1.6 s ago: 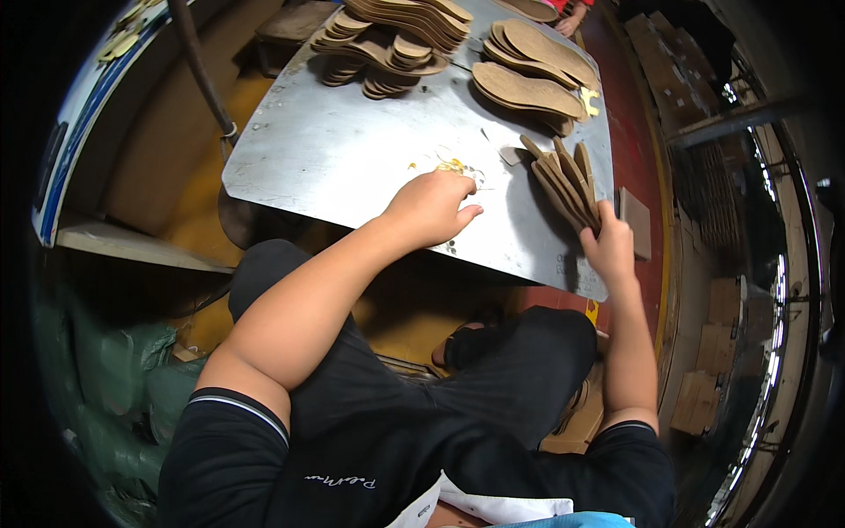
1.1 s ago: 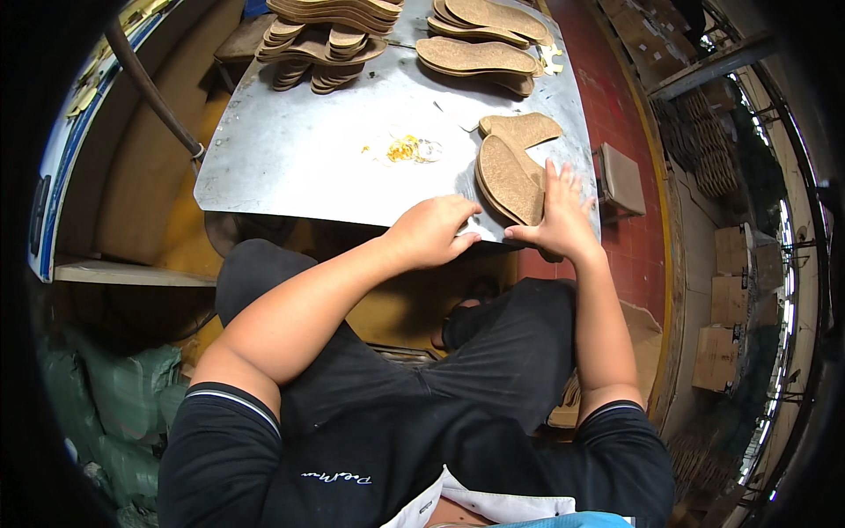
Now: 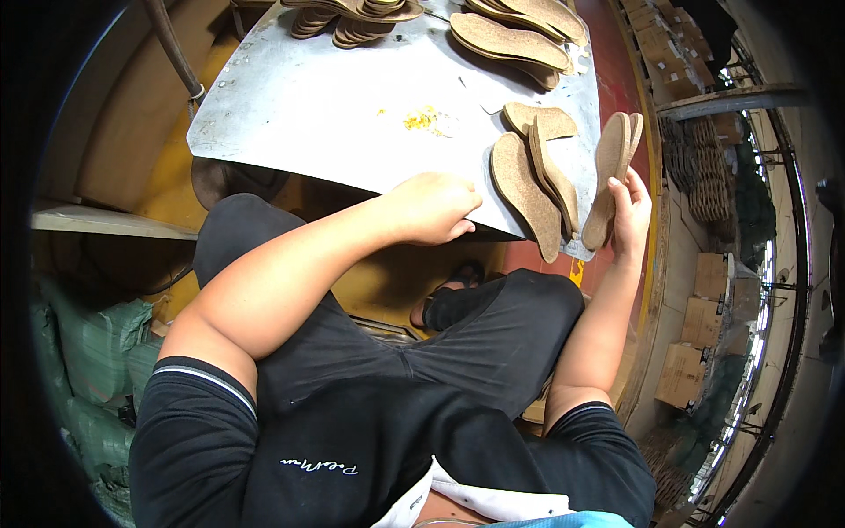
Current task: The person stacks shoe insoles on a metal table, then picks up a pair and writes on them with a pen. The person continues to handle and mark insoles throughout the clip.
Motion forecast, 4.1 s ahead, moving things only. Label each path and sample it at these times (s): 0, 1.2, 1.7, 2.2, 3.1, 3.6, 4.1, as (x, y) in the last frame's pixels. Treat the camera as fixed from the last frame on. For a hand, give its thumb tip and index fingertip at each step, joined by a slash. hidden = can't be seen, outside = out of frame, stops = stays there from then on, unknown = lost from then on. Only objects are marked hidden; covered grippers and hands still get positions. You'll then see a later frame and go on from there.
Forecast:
small stack of cork insoles: (610, 178) (580, 204) (583, 196) (567, 219) (582, 192) stops
stack of cork insoles: (523, 193) (523, 193) (523, 193) (523, 193) (523, 193) (540, 178) (532, 167)
left hand: (468, 227)/(462, 211) (457, 233)/(463, 210) (455, 230)/(460, 208) (455, 229)/(456, 208) (455, 232)/(458, 210) (451, 234)/(455, 213) (448, 235)/(448, 214)
right hand: (604, 180)/(611, 160) (571, 204)/(596, 199) (564, 196)/(605, 203) (559, 144)/(551, 116) (573, 200)/(613, 190) (533, 170)/(556, 160) (516, 179)/(557, 160)

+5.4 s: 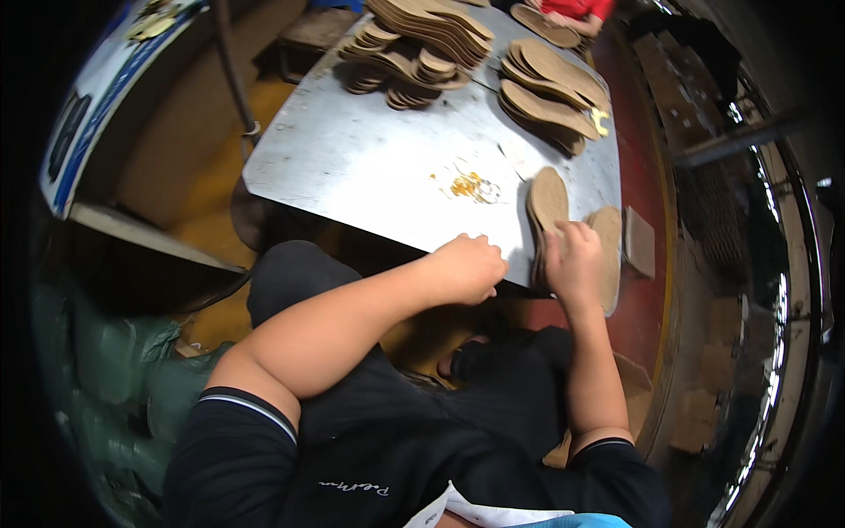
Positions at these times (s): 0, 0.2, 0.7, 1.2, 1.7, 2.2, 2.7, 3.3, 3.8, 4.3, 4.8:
stack of cork insoles: (547, 218) (548, 237) (548, 237) (548, 237) (546, 224) (561, 227) (558, 233) (504, 237) (492, 211) (456, 191) (483, 212)
handful of cork insoles: (433, 24) (433, 24) (422, 12) (449, 158) (462, 202) (460, 206) (469, 214) (482, 229) (427, 181) (405, 173) (460, 208)
yellow rubber band: hidden hidden hidden hidden hidden hidden hidden hidden hidden (467, 187) (511, 190)
left hand: (487, 293)/(485, 272) (486, 291)/(481, 271) (502, 215)/(494, 201) (466, 155)/(471, 162) (469, 193)/(470, 195) (467, 198)/(467, 199) (476, 208)/(475, 208) (459, 211)/(475, 209) (441, 154)/(452, 168) (419, 146)/(430, 155) (479, 191)/(465, 195)
right hand: (552, 232)/(559, 225) (550, 187)/(552, 181) (440, 49)/(460, 29) (451, 238)/(470, 205) (537, 228)/(554, 226) (550, 241)/(583, 222) (557, 240)/(571, 224) (503, 222)/(484, 201) (519, 180)/(505, 172) (474, 191)/(478, 191) (518, 192)/(511, 190)

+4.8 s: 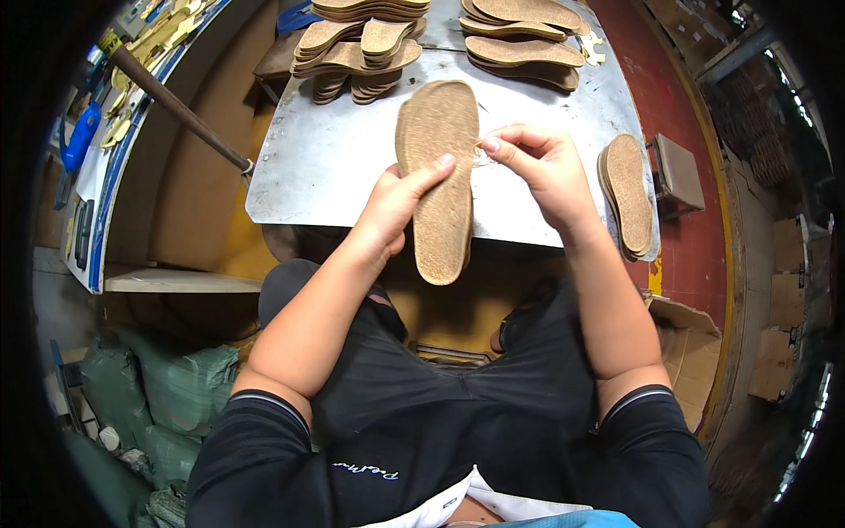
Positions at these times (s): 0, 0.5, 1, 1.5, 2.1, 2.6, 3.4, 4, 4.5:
stack of cork insoles: (437, 178) (472, 195) (463, 185) (478, 196) (504, 221) (503, 215) (424, 173) (452, 196) (656, 314)
handful of cork insoles: (440, 180) (474, 197) (470, 189) (482, 200) (506, 238) (498, 230) (406, 169) (423, 186) (632, 306)
yellow rubber band: (479, 145) (478, 165) (466, 181) (462, 200) (534, 188) (494, 209) (412, 169) (431, 188) (626, 262)
left hand: (449, 157)/(449, 164) (475, 166)/(474, 168) (464, 163)/(454, 156) (484, 183)/(467, 175) (498, 234)/(479, 178) (466, 241)/(465, 181) (368, 116)/(418, 124) (405, 130)/(453, 140) (427, 155)/(431, 162)
right hand: (486, 145)/(481, 146) (479, 165)/(479, 161) (465, 196)/(464, 187) (457, 242)/(445, 165) (557, 123)/(553, 122) (509, 164)/(504, 175) (483, 194)/(474, 181) (461, 160)/(438, 166) (650, 288)/(627, 264)

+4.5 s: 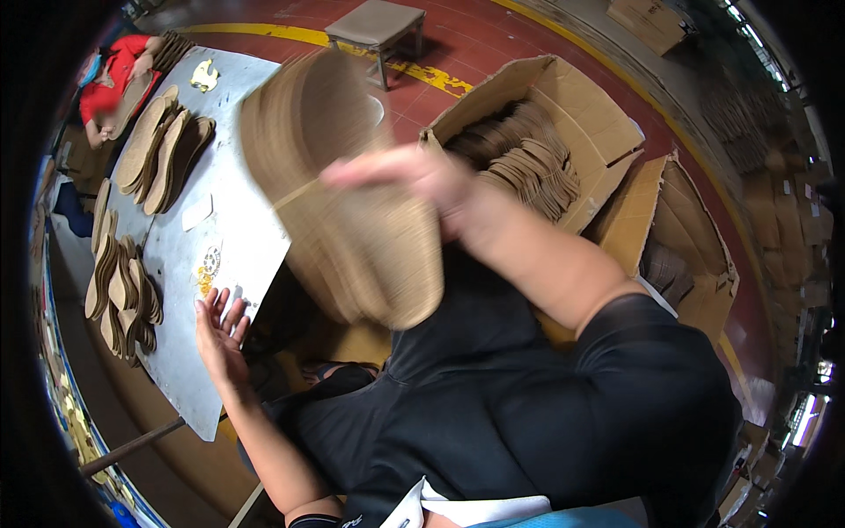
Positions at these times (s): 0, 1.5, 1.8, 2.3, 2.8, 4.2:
left hand: (196, 302)/(215, 290) (209, 269)/(206, 269) (174, 299)/(176, 299) (211, 276)/(201, 276) (202, 283)/(191, 284) (190, 282)/(178, 275)
right hand: (339, 170)/(315, 182) (356, 51)/(332, 38) (279, 139)/(267, 93) (267, 161)/(253, 118) (139, 190)/(157, 188) (273, 179)/(251, 203)

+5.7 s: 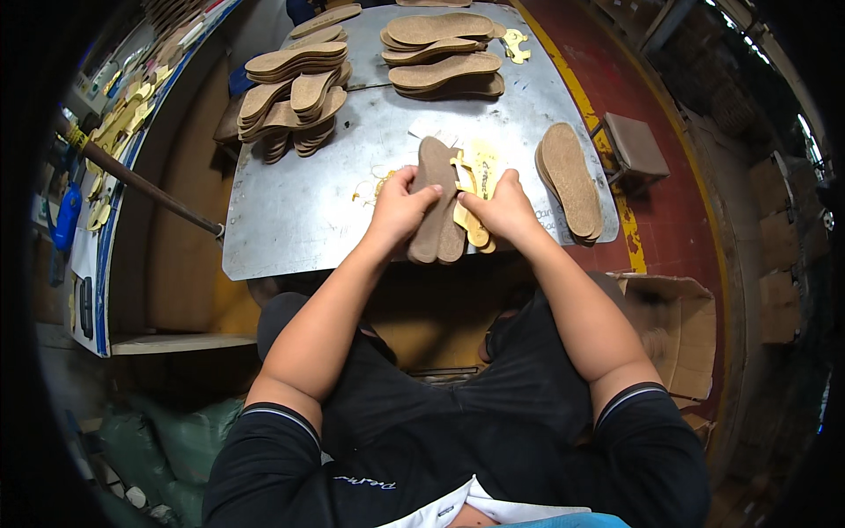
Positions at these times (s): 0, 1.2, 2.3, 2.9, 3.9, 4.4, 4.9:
yellow insole template with writing: (475, 198) (389, 218) (319, 239) (323, 228) (379, 214) (408, 240) (395, 235)
dark brown insole: (430, 201) (410, 211) (413, 214) (397, 215) (404, 209) (431, 240) (432, 235)
dark brown insole: (449, 211) (448, 177) stops
yellow insole template with writing: (485, 178) (519, 191) stops
left hand: (441, 188)/(437, 176) (393, 181)/(416, 158) (415, 196)/(416, 174) (406, 199)/(392, 159) (401, 198)/(393, 160) (444, 245)/(445, 204) (442, 238)/(441, 196)
right hand: (464, 196)/(506, 178) (445, 197)/(456, 174) (434, 213)/(448, 192) (415, 234)/(407, 208) (429, 224)/(428, 202) (445, 190)/(442, 179) (444, 188)/(438, 166)

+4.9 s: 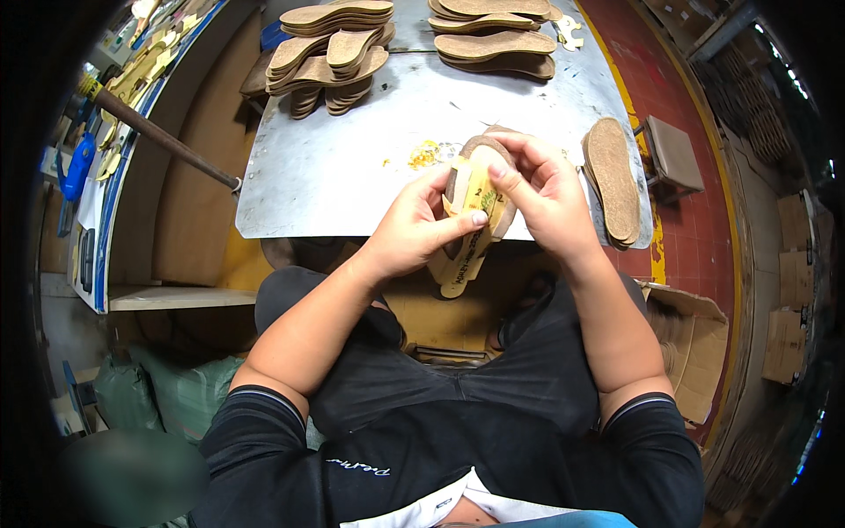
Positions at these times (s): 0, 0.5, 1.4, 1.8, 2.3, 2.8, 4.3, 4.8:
yellow insole template with writing: (473, 218) (431, 185) (427, 178) (427, 178) (461, 210) (462, 204) (411, 180) (466, 204)
dark brown insole: (470, 214) (429, 188) (425, 180) (424, 176) (461, 203) (462, 200) (414, 184) (464, 199)
pen: hidden hidden hidden hidden hidden hidden (78, 133) (587, 109)
left hand: (482, 219)/(485, 174) (432, 153)/(426, 120) (423, 148)/(426, 121) (428, 158)/(435, 125) (476, 219)/(478, 171) (485, 226)/(483, 179) (416, 138)/(415, 119) (472, 207)/(479, 173)
right hand: (491, 165)/(486, 141) (446, 226)/(441, 204) (436, 252)/(433, 202) (442, 237)/(441, 194) (479, 167)/(482, 156) (485, 169)/(480, 157) (91, 126)/(80, 113) (580, 105)/(572, 110)

